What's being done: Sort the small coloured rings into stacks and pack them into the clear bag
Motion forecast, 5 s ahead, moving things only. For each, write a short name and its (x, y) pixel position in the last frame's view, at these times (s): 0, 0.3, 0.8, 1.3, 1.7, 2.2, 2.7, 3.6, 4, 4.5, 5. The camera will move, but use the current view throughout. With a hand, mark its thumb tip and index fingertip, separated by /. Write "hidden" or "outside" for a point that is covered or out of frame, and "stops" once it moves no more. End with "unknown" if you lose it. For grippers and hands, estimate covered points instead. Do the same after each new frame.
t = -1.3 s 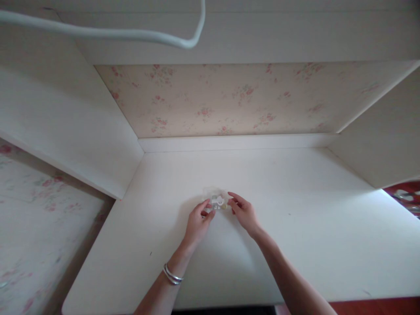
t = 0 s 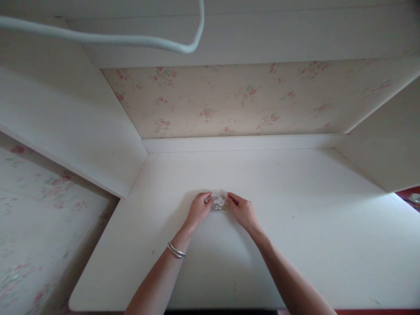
small clear plastic bag: (220, 201) (220, 201) (220, 202) (220, 201) (219, 202) (218, 201) (217, 199) (300, 191) stops
bunch of small coloured rings: (219, 207) (219, 207) (220, 207) (219, 206) (218, 206) (218, 206) (219, 204) (303, 194) stops
left hand: (213, 197)/(213, 193) (214, 198)/(215, 193) (214, 198)/(214, 193) (214, 199)/(215, 192) (220, 212)/(218, 192) (218, 216)/(216, 191) (204, 215)/(207, 209) (199, 239)/(205, 244) (199, 241)/(204, 246) stops
right hand: (229, 199)/(226, 195) (230, 198)/(226, 194) (229, 198)/(225, 194) (228, 198)/(224, 194) (228, 206)/(224, 192) (227, 207)/(224, 193) (217, 211)/(224, 192) (295, 196)/(310, 186) (289, 201)/(298, 192) (227, 229)/(229, 236) (229, 230)/(231, 237)

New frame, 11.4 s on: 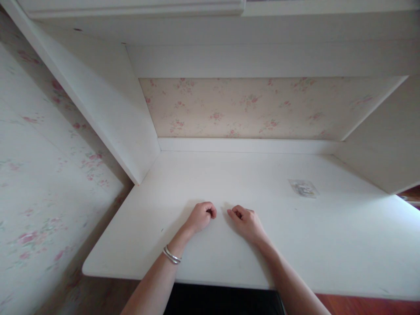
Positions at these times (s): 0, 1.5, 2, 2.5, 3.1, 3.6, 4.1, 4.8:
small clear plastic bag: (304, 188) (229, 187) (213, 194) (215, 194) (230, 186) (235, 183) (238, 183) (227, 190)
bunch of small coloured rings: (305, 190) (229, 188) (212, 196) (212, 196) (213, 203) (202, 177) stops
left hand: (207, 217)/(215, 218) (212, 201)/(212, 190) (214, 199)/(213, 189) (216, 198)/(217, 191) (213, 197)/(215, 195) (208, 171)/(204, 173) (204, 163)/(202, 158) (221, 187)/(221, 181)
right hand: (230, 210)/(232, 218) (234, 193)/(233, 183) (219, 205)/(215, 194) (221, 202)/(215, 193) (236, 193)/(231, 187) (239, 190)/(231, 187) (241, 190)/(236, 184) (222, 201)/(225, 186)

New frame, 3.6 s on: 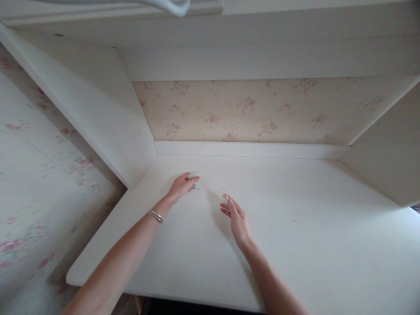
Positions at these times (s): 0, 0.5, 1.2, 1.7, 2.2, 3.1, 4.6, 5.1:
small clear plastic bag: (224, 194) (225, 194) (214, 204) (211, 204) (212, 203) (215, 212) (262, 192) (289, 197)
left hand: (199, 178)/(196, 179) (194, 171)/(193, 165) (210, 197)/(211, 189) (208, 198)/(206, 190) (207, 196)/(208, 190) (211, 199)/(217, 199) (218, 207)/(222, 216) (222, 214)/(223, 220)
right hand: (230, 201)/(222, 195) (231, 201)/(228, 193) (211, 212)/(215, 195) (208, 214)/(213, 196) (211, 212)/(214, 197) (225, 202)/(222, 200) (268, 193)/(269, 188) unknown

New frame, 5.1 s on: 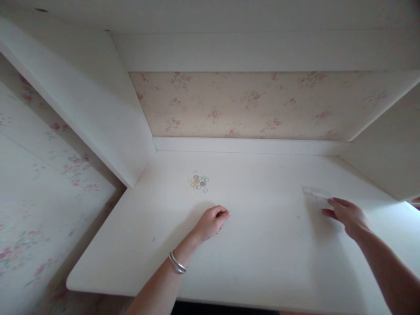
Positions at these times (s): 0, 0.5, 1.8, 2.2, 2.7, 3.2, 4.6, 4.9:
small clear plastic bag: (293, 194) (318, 198) stops
bunch of small coloured rings: (199, 182) (205, 183) (233, 191) stops
small yellow ring: hidden hidden hidden hidden (222, 191) (223, 197) (217, 211) (217, 223)
left hand: (230, 213)/(229, 219) (205, 180)/(202, 173) (223, 196)/(224, 197) (228, 201)/(228, 197) (224, 200)/(223, 193) (222, 203)/(224, 198) (217, 211)/(218, 212) (217, 221)/(219, 224)

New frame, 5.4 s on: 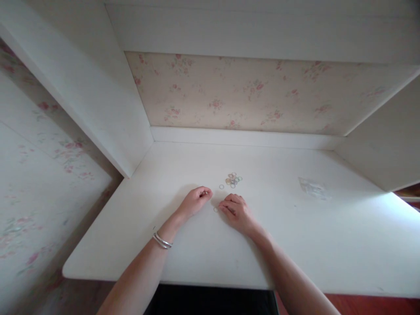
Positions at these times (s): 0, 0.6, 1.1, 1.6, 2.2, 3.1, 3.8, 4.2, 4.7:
small yellow ring: hidden hidden hidden hidden hidden (227, 181) (219, 207) stops
left hand: (213, 193)/(213, 195) (213, 193)/(214, 195) (214, 195)/(215, 196) (229, 186)/(230, 185) (232, 183)/(230, 185) (229, 179)/(229, 182) (219, 209)/(218, 212) stops
right hand: (221, 206)/(218, 208) (220, 211)/(216, 213) (225, 202)/(223, 204) (246, 185)/(243, 186) (246, 183)/(241, 185) (238, 189)/(235, 190) (236, 191)/(233, 192) (235, 191)/(232, 193) (229, 197)/(225, 193)

